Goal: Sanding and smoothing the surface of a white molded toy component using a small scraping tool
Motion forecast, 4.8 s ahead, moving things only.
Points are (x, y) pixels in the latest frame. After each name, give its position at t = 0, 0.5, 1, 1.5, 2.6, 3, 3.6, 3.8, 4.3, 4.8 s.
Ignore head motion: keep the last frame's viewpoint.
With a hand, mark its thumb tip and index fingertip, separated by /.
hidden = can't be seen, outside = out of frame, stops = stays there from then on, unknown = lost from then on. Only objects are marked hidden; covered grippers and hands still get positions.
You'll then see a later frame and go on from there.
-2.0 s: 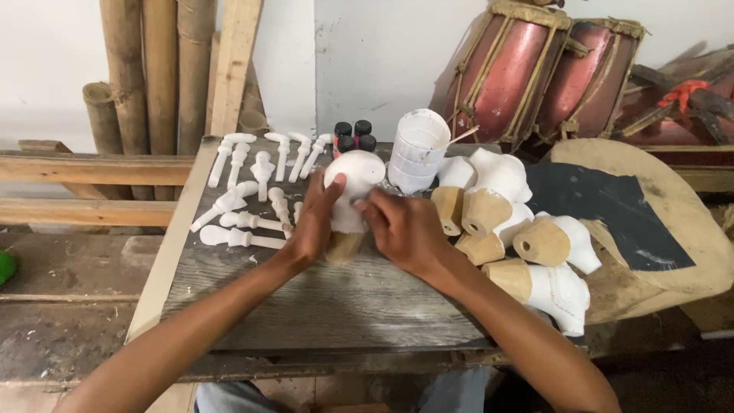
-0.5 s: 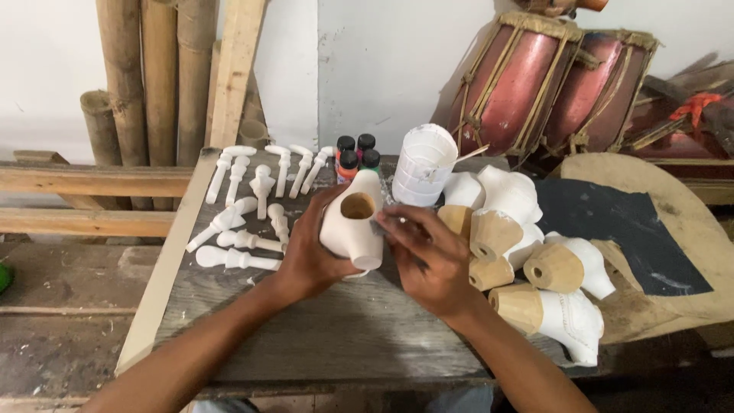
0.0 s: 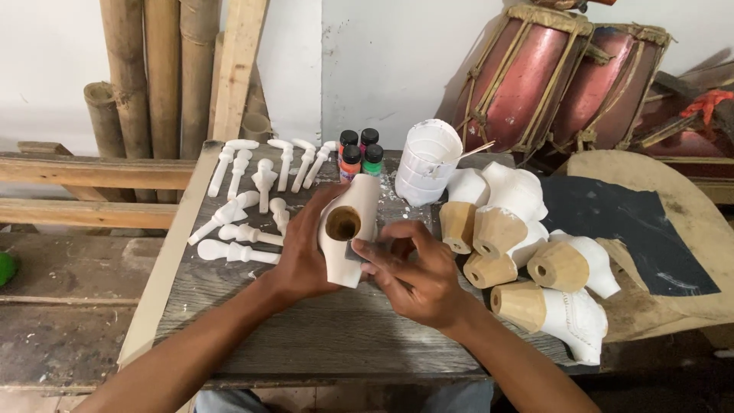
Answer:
white wooden puppet torso: (349, 231) (351, 248) (352, 239) (350, 248) (349, 240) stops
small gray sandpaper piece: (361, 252) (382, 219) (351, 280) (386, 222) (360, 267) (369, 260) (350, 276) (341, 288) (389, 225) (347, 285)
left hand: (375, 267)/(345, 186) (377, 279)/(362, 200) (364, 272)/(360, 195) (373, 282)/(362, 205) (368, 277)/(362, 193) (368, 272)/(366, 199) (366, 271)/(356, 200) (368, 267)/(357, 199) (364, 271)/(365, 200) (369, 273)/(363, 198)
right hand: (369, 256)/(357, 246) (391, 228)/(381, 206) (357, 286)/(340, 278) (392, 234)/(393, 211) (358, 272)/(354, 256) (371, 263)/(367, 252) (358, 281)/(349, 266) (352, 291)/(344, 277) (388, 230)/(386, 216) (356, 293)/(345, 277)

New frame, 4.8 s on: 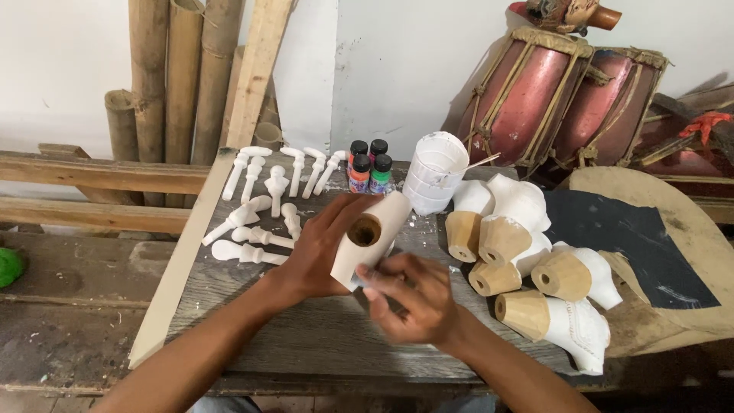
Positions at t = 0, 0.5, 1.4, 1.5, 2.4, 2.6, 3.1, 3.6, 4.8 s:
small gray sandpaper piece: (362, 280) (403, 221) (410, 217) (402, 229) (410, 227) (375, 272) (401, 235) (377, 270) (363, 286)
right hand: (371, 288)/(361, 273) (407, 232)/(400, 216) (413, 223)/(408, 210) (403, 237)/(402, 222) (408, 235)/(403, 223) (375, 281)/(369, 265) (407, 243)/(399, 226) (382, 277)/(372, 264) (368, 295)/(360, 277)

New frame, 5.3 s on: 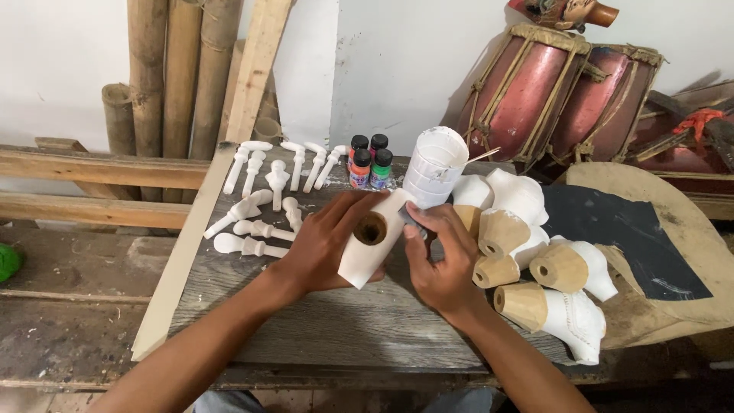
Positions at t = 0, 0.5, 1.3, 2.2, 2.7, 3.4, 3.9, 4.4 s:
white wooden puppet torso: (374, 237) (373, 234) (374, 235) (378, 247) (378, 252) (377, 246) stops
small gray sandpaper piece: (409, 218) (384, 250) (394, 239) (392, 245) (416, 226) (397, 242) (419, 217) (398, 235)
left hand: (389, 266)/(388, 193) (386, 264)/(386, 192) (389, 261)/(390, 194) (396, 273)/(394, 207) (396, 275)/(393, 212) (395, 271)/(392, 204) (394, 273)/(391, 206) (394, 269)/(391, 200)
right hand: (411, 221)/(405, 212) (380, 255)/(380, 244) (388, 239)/(392, 234) (393, 248)/(395, 241) (417, 227)/(420, 226) (394, 244)/(395, 242) (422, 220)/(420, 212) (403, 238)/(397, 228)

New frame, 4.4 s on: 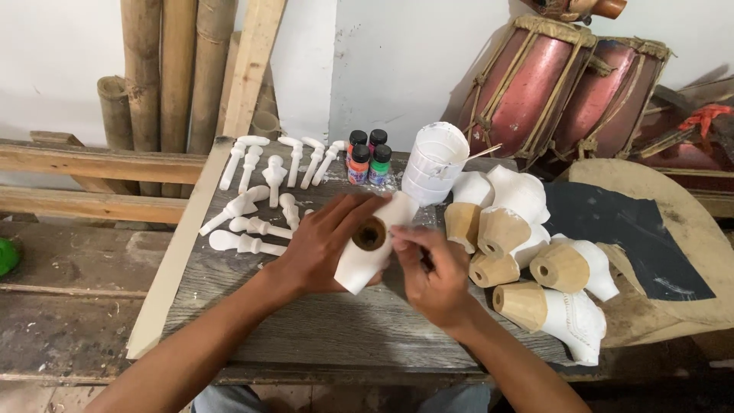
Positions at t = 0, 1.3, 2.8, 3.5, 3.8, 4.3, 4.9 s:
white wooden puppet torso: (373, 242) (375, 250) (371, 231) stops
small gray sandpaper piece: (396, 235) (407, 233) (369, 269) (384, 249) (372, 267) (364, 267) (365, 271)
left hand: (391, 269)/(389, 199) (394, 275)/(391, 206) (364, 221)/(381, 194) (359, 215)/(377, 188) (363, 215)/(376, 190) (356, 217)/(375, 193) (372, 224)/(373, 192)
right hand: (400, 238)/(394, 228) (407, 233)/(401, 228) (367, 270)/(365, 259) (383, 256)/(385, 245) (369, 267)/(372, 258) (364, 272)/(365, 262) (364, 275)/(369, 265)

